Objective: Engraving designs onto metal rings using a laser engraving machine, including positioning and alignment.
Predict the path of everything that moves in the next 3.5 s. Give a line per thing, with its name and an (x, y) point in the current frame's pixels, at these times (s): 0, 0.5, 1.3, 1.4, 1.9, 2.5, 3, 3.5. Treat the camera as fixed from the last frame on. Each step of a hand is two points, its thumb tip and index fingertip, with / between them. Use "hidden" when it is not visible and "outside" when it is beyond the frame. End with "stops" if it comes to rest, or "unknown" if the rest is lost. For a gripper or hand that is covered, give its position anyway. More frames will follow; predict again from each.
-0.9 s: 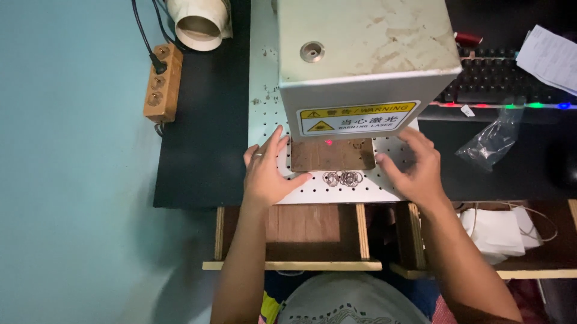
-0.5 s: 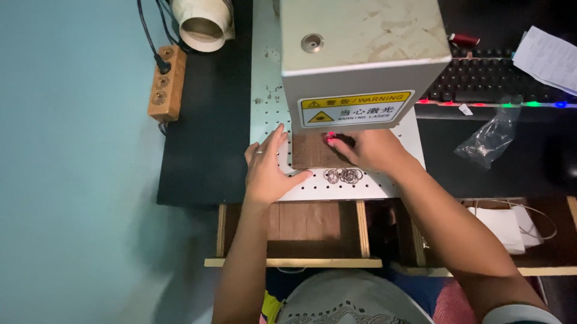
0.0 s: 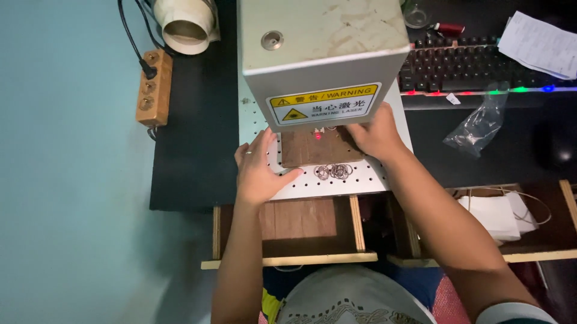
thin metal ring: hidden hidden hidden hidden (316, 170) (294, 179) hidden hidden
left hand: (298, 175)/(269, 127) (299, 174)/(270, 127) (317, 181)/(316, 179) (325, 182)/(324, 179) (321, 176)/(319, 177) (304, 171)/(305, 171) (320, 172)/(319, 178) (320, 176)/(318, 176)
right hand: (342, 112)/(341, 112) (353, 106)/(350, 103) (353, 111)/(352, 112) (351, 110)/(351, 113) (351, 113)/(354, 118) (343, 117)/(346, 119) (347, 121)/(343, 120) (347, 116)/(345, 119)

